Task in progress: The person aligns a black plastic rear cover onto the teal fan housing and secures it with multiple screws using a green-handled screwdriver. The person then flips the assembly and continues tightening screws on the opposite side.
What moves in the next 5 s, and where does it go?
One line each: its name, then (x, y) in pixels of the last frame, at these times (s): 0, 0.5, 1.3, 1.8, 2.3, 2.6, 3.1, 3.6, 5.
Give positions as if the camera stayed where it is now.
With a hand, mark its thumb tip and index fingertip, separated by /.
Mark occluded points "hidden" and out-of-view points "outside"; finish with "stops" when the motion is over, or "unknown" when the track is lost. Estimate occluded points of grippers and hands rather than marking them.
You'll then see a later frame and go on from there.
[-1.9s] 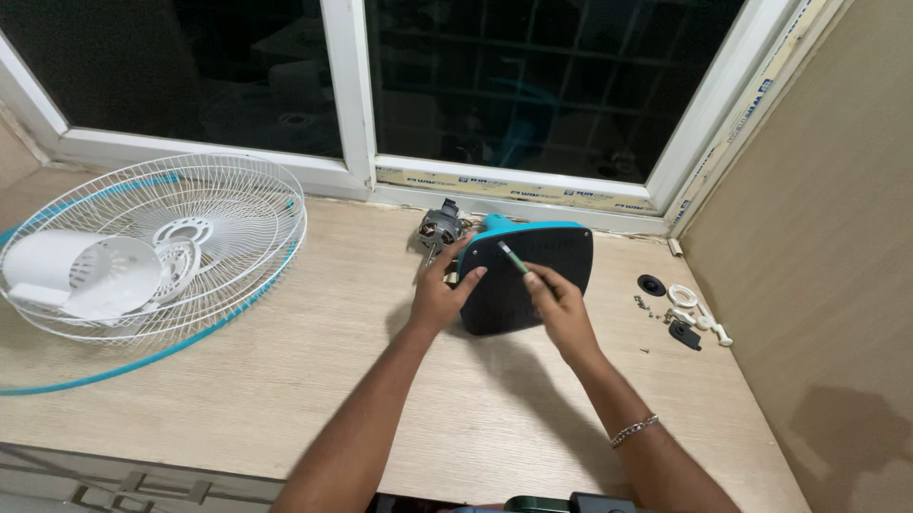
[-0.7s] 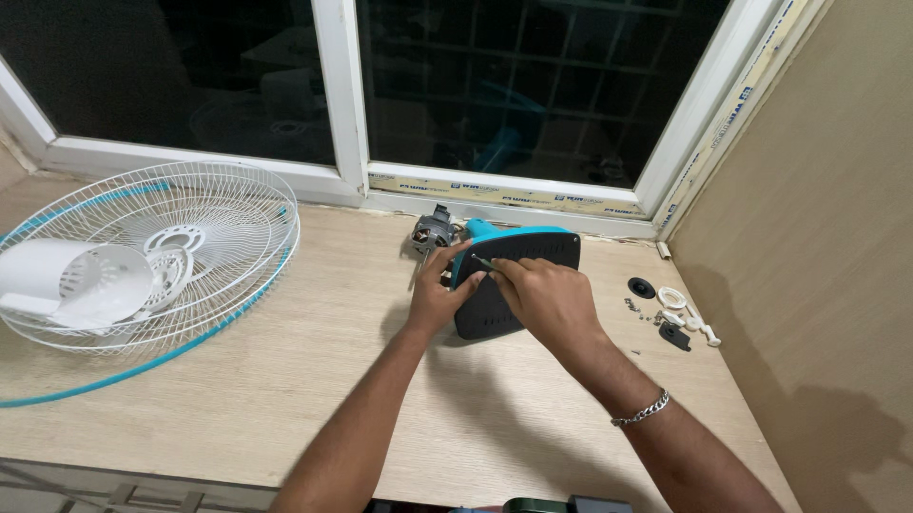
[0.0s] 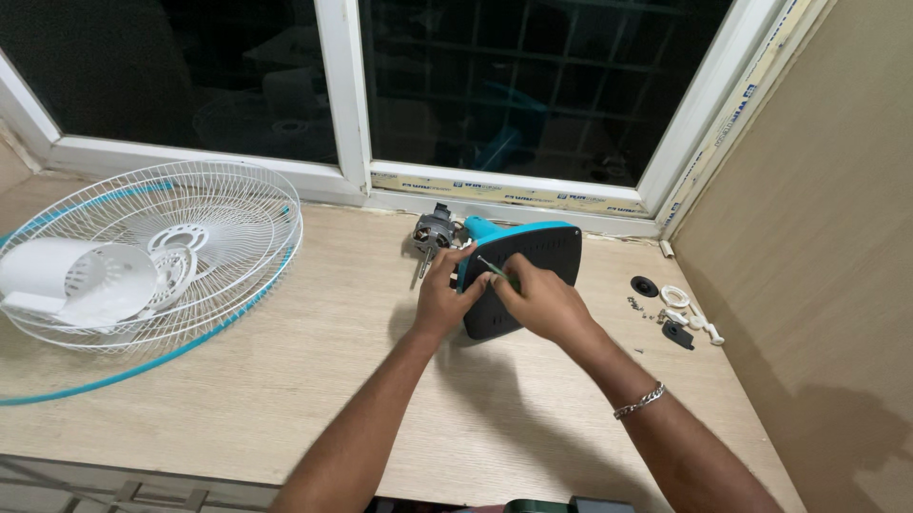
green-handled screwdriver: (498, 271) (494, 268) (496, 268) (492, 265) (496, 266) (497, 266) (519, 256) (641, 292) (609, 285)
left hand: (489, 279)/(475, 244) (493, 281)/(479, 248) (493, 279)/(478, 245) (494, 278)/(478, 247) (496, 278)/(483, 246) (498, 279)/(481, 246) (488, 272)/(475, 236) (484, 255)/(470, 225) (558, 277)/(553, 270)
right hand: (503, 280)/(510, 281) (504, 280)/(509, 283) (504, 275)/(508, 271) (506, 281)/(505, 270) (505, 274)/(504, 279) (499, 272)/(492, 279) (522, 261)/(510, 273) (614, 305)/(621, 300) (590, 293)/(587, 289)

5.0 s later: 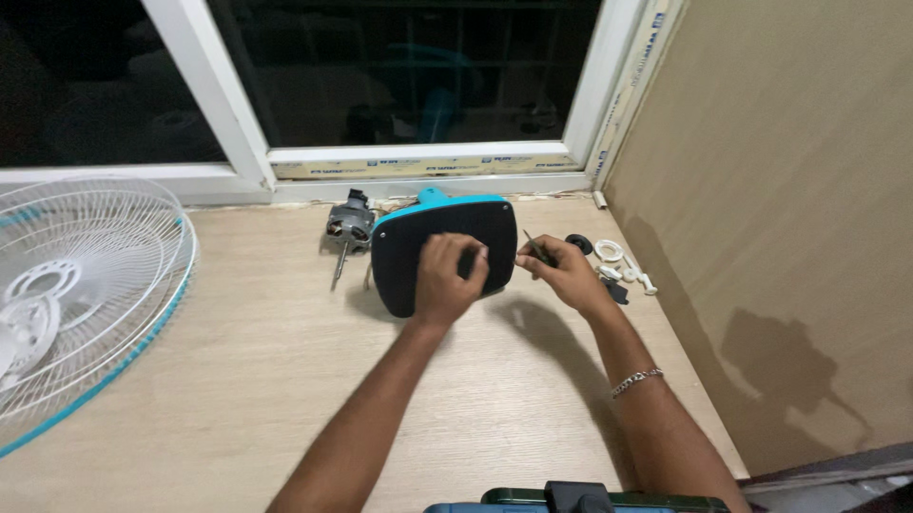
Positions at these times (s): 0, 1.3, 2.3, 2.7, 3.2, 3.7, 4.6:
teal fan base with black cover: (444, 255) (437, 221) (440, 218) (431, 212) stops
green-handled screwdriver: (539, 251) (458, 290) (453, 300) (443, 305) (441, 305) (432, 302) (426, 301)
small metal screw: hidden (429, 298) (422, 299) (410, 288) stops
left hand: (483, 252)/(476, 246) (408, 263)/(398, 250) (413, 262)/(399, 247) (402, 260)/(392, 246) (401, 261)/(389, 244) (395, 260)/(389, 251) (396, 260)/(390, 253)
right hand: (521, 262)/(519, 258) (438, 302)/(434, 303) (431, 304)/(429, 288) (430, 308)/(415, 287) stops

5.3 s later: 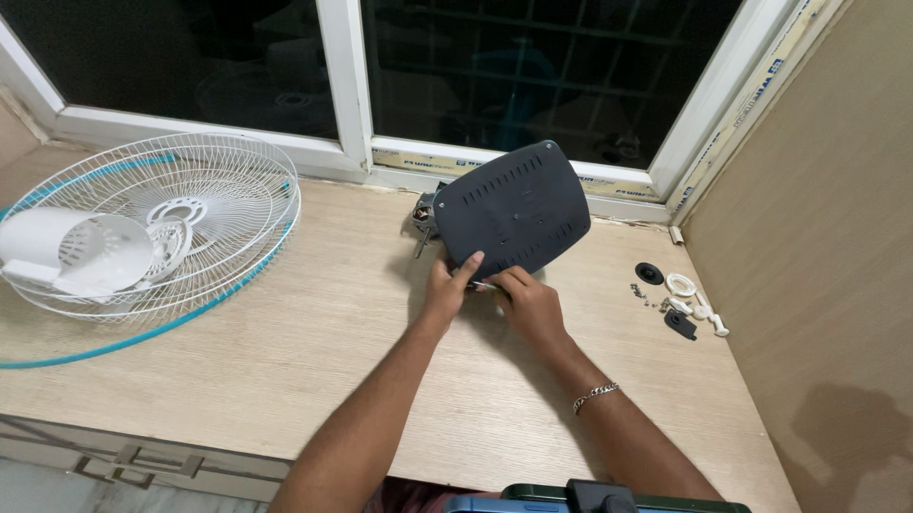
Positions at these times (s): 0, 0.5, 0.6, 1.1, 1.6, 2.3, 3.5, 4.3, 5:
teal fan base with black cover: (511, 215) (521, 222) (520, 222) (513, 215) (512, 212) (493, 203) (503, 206) stops
green-handled screwdriver: (492, 286) (500, 304) (498, 302) (484, 299) (546, 264) (540, 269) (540, 288) (507, 287) (515, 290)
small metal screw: (481, 281) (485, 286) (485, 286) (481, 283) (491, 281) (491, 281) (509, 281) hidden hidden
left hand: (479, 254)/(465, 243) (486, 259)/(475, 245) (485, 257)/(474, 246) (482, 255)/(468, 243) (481, 255)/(468, 237) (486, 261)/(477, 247) (494, 266)/(468, 246) stops
right hand: (493, 295)/(487, 281) (498, 305)/(489, 287) (497, 296)/(489, 286) (482, 288)/(494, 287) (535, 268)/(544, 252) (534, 274)/(532, 262) (522, 288)/(539, 280) (498, 299)/(491, 292) (509, 301)/(504, 281)

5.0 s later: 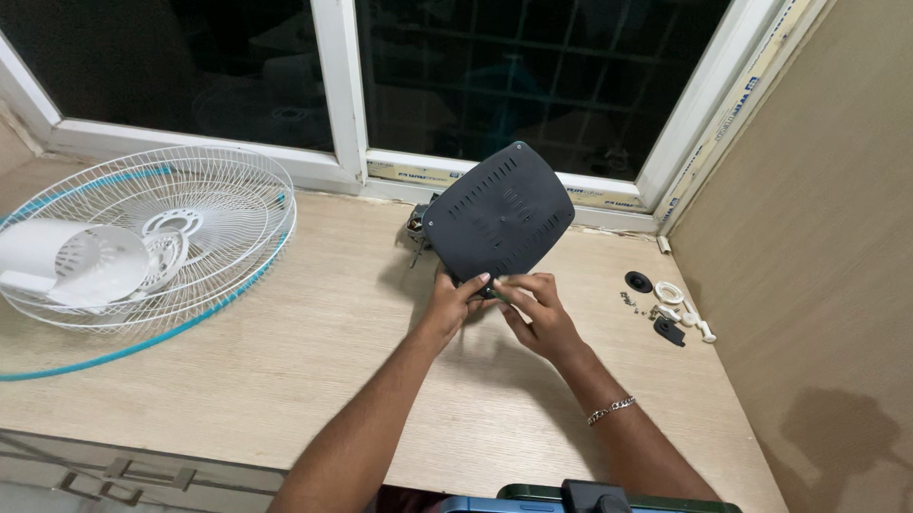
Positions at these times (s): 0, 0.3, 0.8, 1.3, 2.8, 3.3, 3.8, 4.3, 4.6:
teal fan base with black cover: (498, 217) (500, 218) (497, 216) (491, 214) (507, 230) (512, 239) (513, 244) stops
green-handled screwdriver: (506, 296) (511, 299) (510, 298) (500, 293) (524, 305) (510, 318) (507, 319) stops
left hand: (484, 274)/(460, 251) (485, 273)/(470, 255) (482, 271)/(461, 256) (479, 270)/(460, 256) (489, 279)/(489, 280) (494, 286)/(491, 288) (492, 288)/(480, 275) (489, 287)/(466, 263) (492, 289)/(468, 265)
right hand: (501, 308)/(495, 288) (498, 304)/(490, 296) (502, 304)/(499, 295) (505, 302)/(493, 287) (513, 311)/(528, 299) (513, 328)/(525, 331) (507, 326)/(520, 336) (513, 325)/(503, 329) (507, 324)/(513, 316)

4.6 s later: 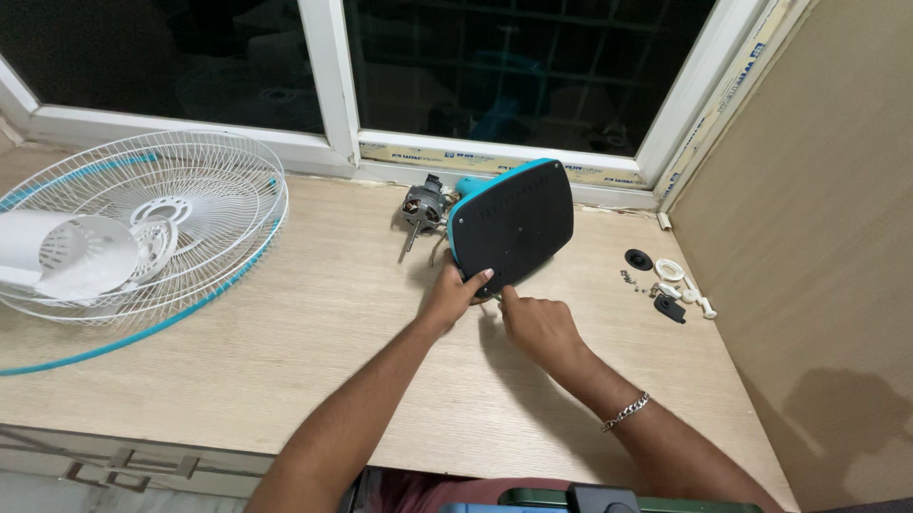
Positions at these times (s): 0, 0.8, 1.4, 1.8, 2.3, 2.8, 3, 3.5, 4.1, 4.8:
teal fan base with black cover: (511, 228) (512, 228) (516, 230) (516, 230) (513, 228) (512, 229) (511, 232) (483, 248) stops
green-handled screwdriver: (499, 298) (497, 297) (497, 296) (495, 294) (494, 294) (493, 295) (498, 292) (585, 242) (558, 290) (554, 291)
small metal screw: (485, 292) (482, 291) (484, 291) (482, 289) (482, 290) (479, 290) (463, 289) stops
left hand: (488, 271)/(464, 247) (486, 268)/(467, 247) (486, 266)/(471, 250) (487, 265)/(472, 248) (484, 264)/(469, 249) (483, 266)/(467, 250) (481, 266)/(467, 249) (444, 266)/(430, 245) (437, 259)/(420, 243) (440, 263)/(420, 246)
right hand: (504, 307)/(510, 298) (502, 307)/(507, 311) (499, 298)/(500, 310) (505, 306)/(509, 305) (495, 295)/(495, 305) (497, 296)/(494, 315) (504, 295)/(499, 307) (589, 247)/(568, 250) (556, 292)/(557, 291) (550, 298)/(554, 295)

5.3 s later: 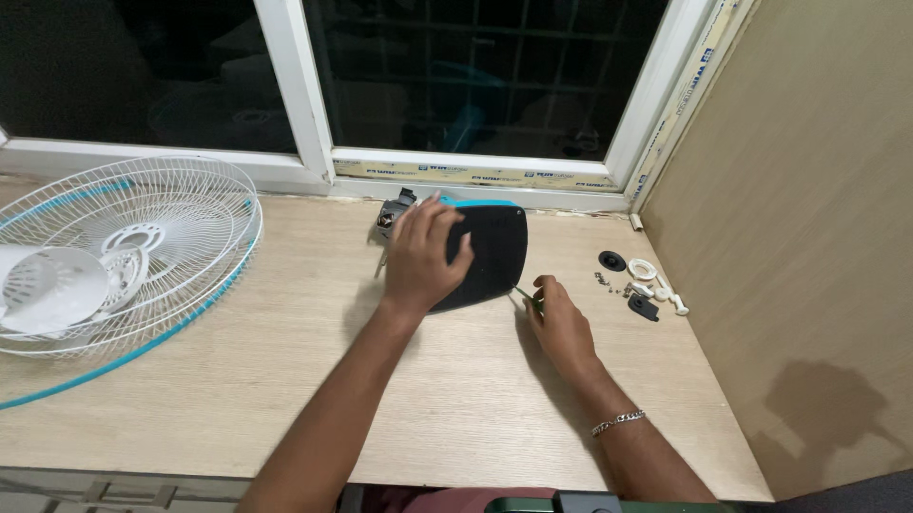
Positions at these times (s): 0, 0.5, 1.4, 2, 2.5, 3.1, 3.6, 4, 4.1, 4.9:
teal fan base with black cover: (462, 255) (460, 254) (461, 255) (458, 257) (458, 257) (458, 257) (461, 257) (459, 259) (460, 258) (460, 231)
green-handled screwdriver: (532, 299) (531, 302) (578, 272) (654, 274) (628, 289) (628, 279) (573, 283) (574, 283) (573, 281) (556, 268)
left hand: (465, 238)/(456, 217) (480, 219)/(456, 200) (478, 222)/(462, 200) (519, 255)/(518, 240) (533, 321)/(538, 311) (509, 292)/(505, 278) (419, 251)/(370, 248) (434, 263)/(414, 256) (433, 263)/(415, 254) (477, 272)/(469, 260)
right hand: (529, 304)/(537, 288) (532, 307)/(539, 300) (568, 276)/(569, 291) (640, 275)/(643, 269) (617, 294)/(625, 288) (621, 285)/(616, 271) (554, 279)/(547, 274) (552, 279)/(546, 275) (547, 280)/(542, 277) (526, 260)/(526, 263)

